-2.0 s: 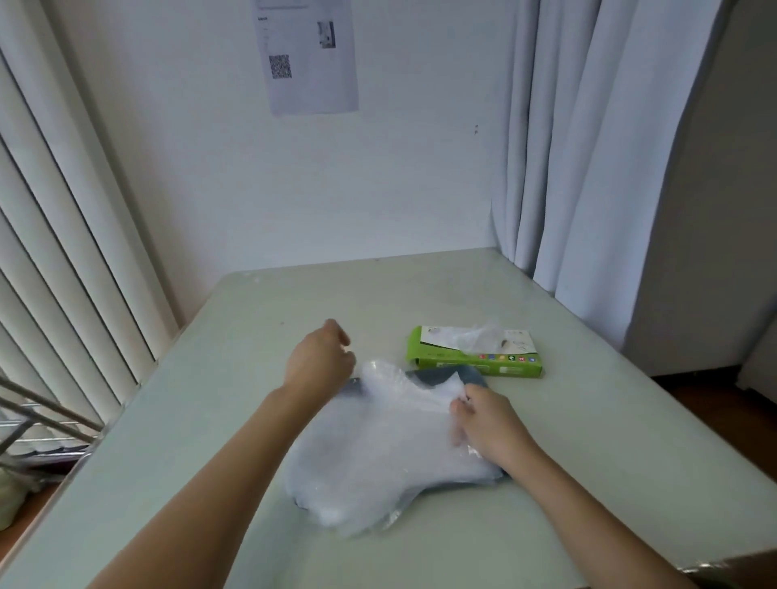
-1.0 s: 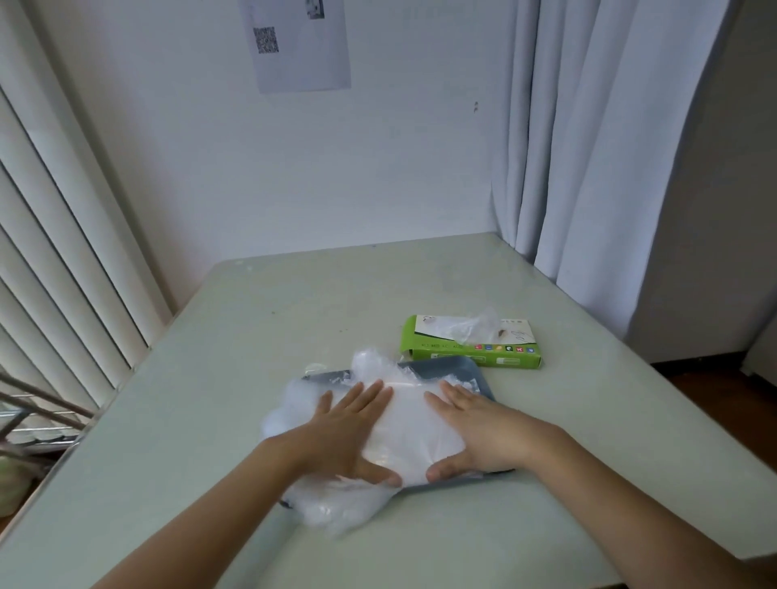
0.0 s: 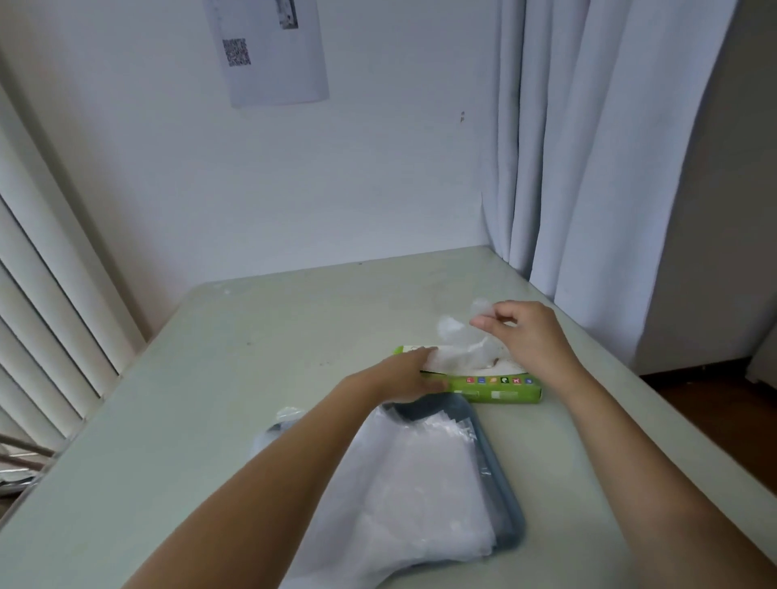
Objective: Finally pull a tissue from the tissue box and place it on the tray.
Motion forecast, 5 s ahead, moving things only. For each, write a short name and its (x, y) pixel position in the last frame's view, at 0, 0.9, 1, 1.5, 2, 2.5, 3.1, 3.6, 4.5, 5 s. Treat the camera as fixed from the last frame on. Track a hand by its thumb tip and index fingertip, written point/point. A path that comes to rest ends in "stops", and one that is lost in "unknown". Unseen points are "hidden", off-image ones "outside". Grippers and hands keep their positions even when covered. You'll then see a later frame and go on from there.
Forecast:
clear plastic glove: (467, 338) (461, 323) (467, 336) (454, 401) (337, 354) (307, 382) (308, 470) (356, 499) (332, 517) (347, 512)
left hand: (453, 381)/(440, 351) (428, 296)/(447, 300) (427, 248)/(469, 289) (434, 363)/(423, 369) (308, 319)/(315, 325) (238, 371)/(308, 402) (267, 492)/(258, 462) (305, 447)/(317, 427) (398, 521)/(388, 445) (305, 545)/(302, 440)
right hand: (474, 319)/(487, 335) (506, 243)/(483, 267) (495, 246)/(481, 270) (466, 283)/(430, 295) (444, 365)/(328, 432) (322, 341)/(323, 324) (384, 423)/(379, 421) (400, 469)/(387, 430) (373, 491)/(353, 451) (418, 544)/(408, 437)

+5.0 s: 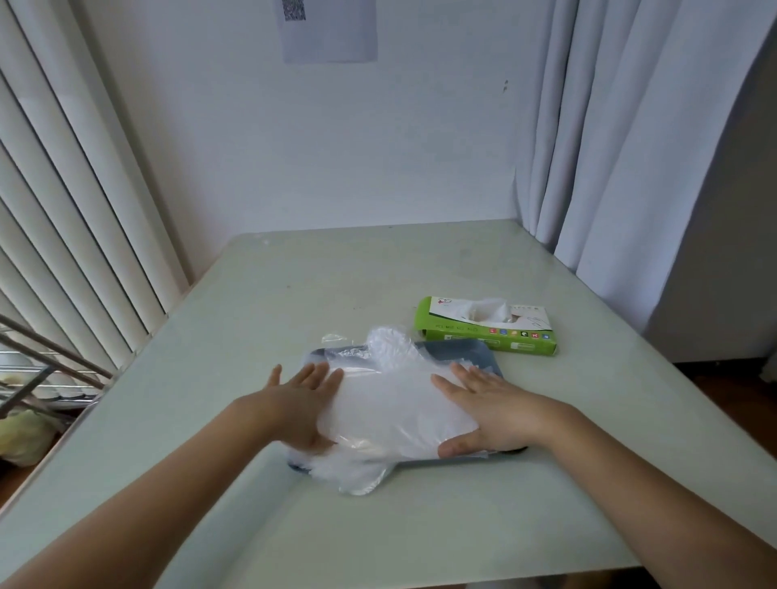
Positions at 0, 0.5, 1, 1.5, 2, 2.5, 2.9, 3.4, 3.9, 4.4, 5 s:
clear plastic glove: (386, 407) (419, 392) (419, 392) hidden hidden hidden hidden hidden hidden hidden hidden
clear plastic glove: (489, 311) (489, 311) (482, 310) (493, 301) (505, 291) (511, 284) (514, 300) (549, 247) (506, 288) (421, 286) (337, 315)
left hand: (342, 443)/(341, 363) (420, 316)/(415, 294) (466, 327)/(454, 316) (465, 329)/(452, 321) (465, 326)/(453, 319) (463, 327)/(451, 318) (474, 323)/(452, 323) (469, 325)/(449, 323) (507, 278)/(495, 309) (394, 291)/(410, 282) (313, 338)/(304, 314)
right hand: (437, 449)/(433, 369) (476, 315)/(483, 276) (505, 309)/(492, 307) (516, 301)/(516, 291) (528, 271)/(524, 266) (567, 247)/(567, 239) (521, 301)/(525, 308) (578, 236)/(569, 239) (516, 260)/(483, 234) (497, 286)/(416, 325) (385, 294)/(380, 293)

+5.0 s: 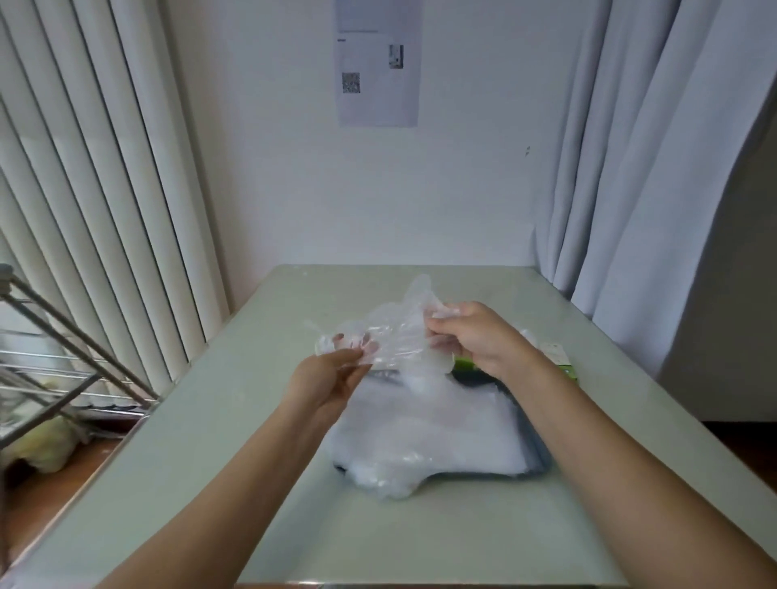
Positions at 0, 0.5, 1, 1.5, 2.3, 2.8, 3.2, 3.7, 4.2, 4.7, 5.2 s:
clear plastic glove: (395, 334) (406, 419) (421, 416) (422, 413) (454, 401) (454, 401) hidden hidden hidden hidden hidden
clear plastic glove: hidden (507, 340) (507, 340) (507, 340) (507, 340) (511, 334) (526, 326) (554, 286) (542, 322) (478, 332) (411, 328)
green and white dispenser box: (534, 362) (534, 362) (534, 362) (534, 362) (534, 362) (517, 357) (516, 363) (514, 368) (519, 359) stops
left hand: (362, 356)/(352, 335) (347, 356)/(346, 307) (440, 429)/(444, 396) (446, 438)/(434, 391) (427, 357)/(421, 330) (501, 351)/(486, 338) (501, 359)/(477, 332) (498, 361)/(478, 346) (550, 315)/(543, 311) (442, 324)/(470, 321) (392, 329)/(397, 323)
right hand: (425, 322)/(422, 321) (455, 407)/(442, 385) (470, 397)/(465, 382) (434, 419)/(431, 381) (502, 345)/(517, 306) (510, 333)/(515, 334) (552, 306)/(548, 310) (592, 246)/(577, 251) (535, 250)/(524, 259) (533, 308)/(474, 340) (427, 321)/(423, 313)

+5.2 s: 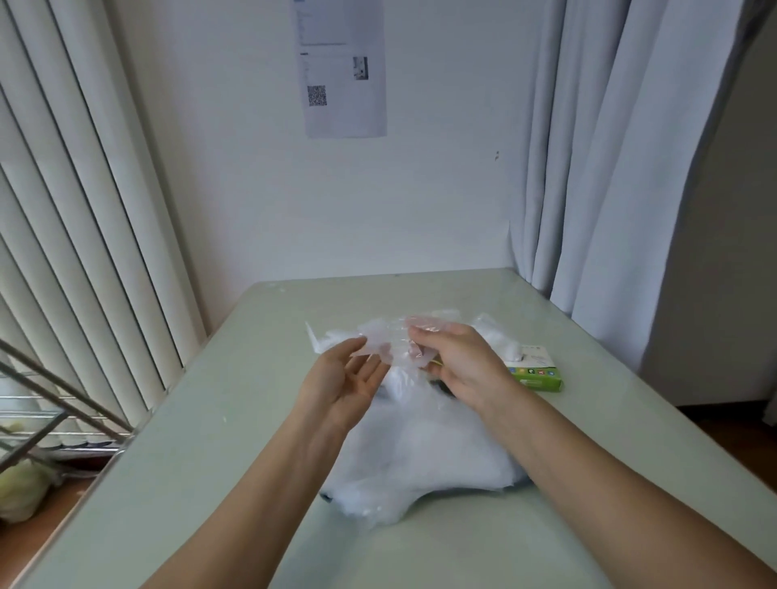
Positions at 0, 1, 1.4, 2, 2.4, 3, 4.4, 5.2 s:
clear plastic glove: (391, 342) (409, 424) (408, 430) (415, 434) (398, 439) (395, 433) (433, 449) hidden
clear plastic glove: (495, 340) (495, 340) (495, 340) (495, 340) (495, 340) (495, 340) (489, 333) (509, 330)
left hand: (372, 345)/(377, 339) (357, 389)/(372, 363) (459, 450)/(455, 441) (360, 403)/(355, 364) (319, 362)/(333, 340) (424, 459)/(416, 413) (478, 348)/(460, 331) (494, 369)/(477, 338)
right hand: (407, 334)/(402, 327) (450, 442)/(445, 403) (459, 435)/(455, 395) (478, 442)/(477, 386) (435, 438)/(416, 424) (421, 477)/(412, 414) (503, 339)/(519, 352) (534, 329)/(534, 329)

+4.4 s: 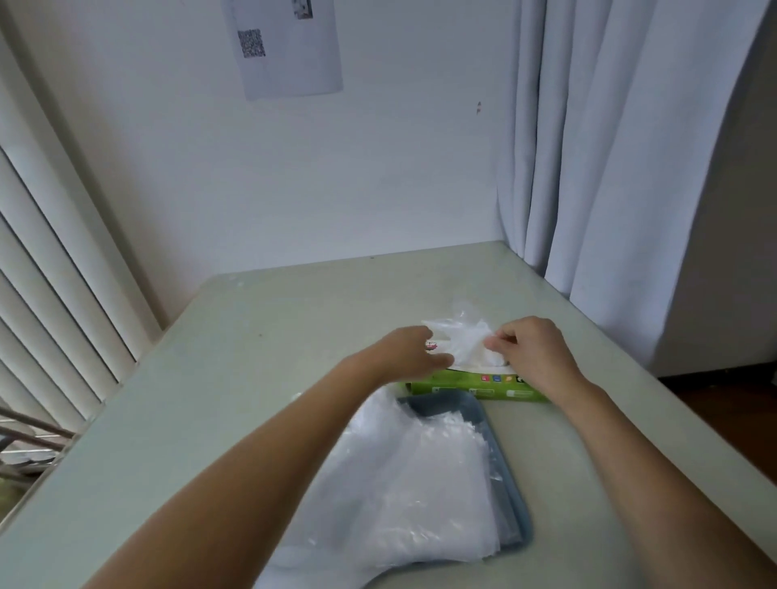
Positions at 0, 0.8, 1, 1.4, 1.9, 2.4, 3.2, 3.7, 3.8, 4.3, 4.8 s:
clear plastic glove: (465, 339) (488, 334) (482, 330) (482, 336) (483, 327) (491, 326) (475, 336) (491, 322) (516, 310) (526, 344) (404, 368)
green and white dispenser box: (474, 376) (484, 374) (485, 373) (486, 376) (484, 367) (486, 368) (484, 373) (485, 373) (486, 373) (475, 377) (475, 377)
left hand: (453, 356)/(434, 332) (475, 377)/(456, 336) (471, 342)/(455, 334) (451, 339)/(438, 350) (470, 364)/(443, 343) (475, 374)/(444, 346) (476, 377)/(449, 353) (477, 376)/(449, 356) (478, 377)/(448, 355) (481, 281)/(480, 324) (379, 379)/(401, 366)
right hand: (486, 339)/(506, 354) (524, 324)/(524, 324) (517, 318)/(510, 317) (530, 322)/(519, 327) (512, 312)/(508, 310) (535, 301)/(526, 302) (500, 341)/(495, 324) (517, 308)/(511, 311) (529, 282)/(522, 286) (526, 274)/(507, 283) (506, 348)/(418, 405)

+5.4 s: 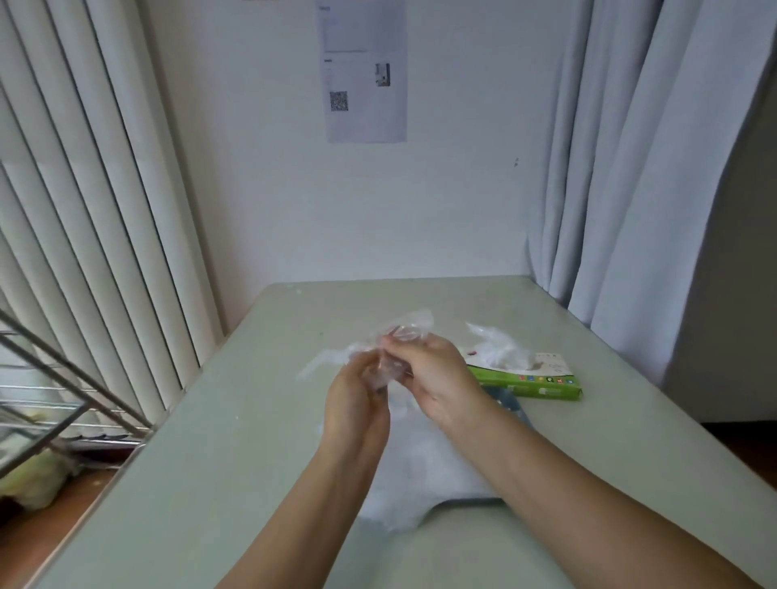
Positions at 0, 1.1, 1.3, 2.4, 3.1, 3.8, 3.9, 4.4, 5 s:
clear plastic glove: (379, 350) (419, 439) (432, 436) (418, 442) (449, 433) (459, 390) (452, 361) (445, 387) (443, 440)
left hand: (382, 358)/(399, 345) (348, 377)/(319, 342) (435, 417)/(445, 392) (401, 531)/(381, 514) (448, 553)/(431, 459) (425, 456)/(382, 348) (452, 446)/(400, 322) (408, 394)/(405, 406) (472, 443)/(463, 401)
right hand: (377, 344)/(378, 340) (477, 455)/(457, 421) (479, 454)/(457, 419) (476, 422)/(469, 402) (484, 392)/(471, 369) (460, 354)/(471, 346) (440, 333)/(467, 338) (486, 358)/(490, 377) (482, 433)/(497, 451)

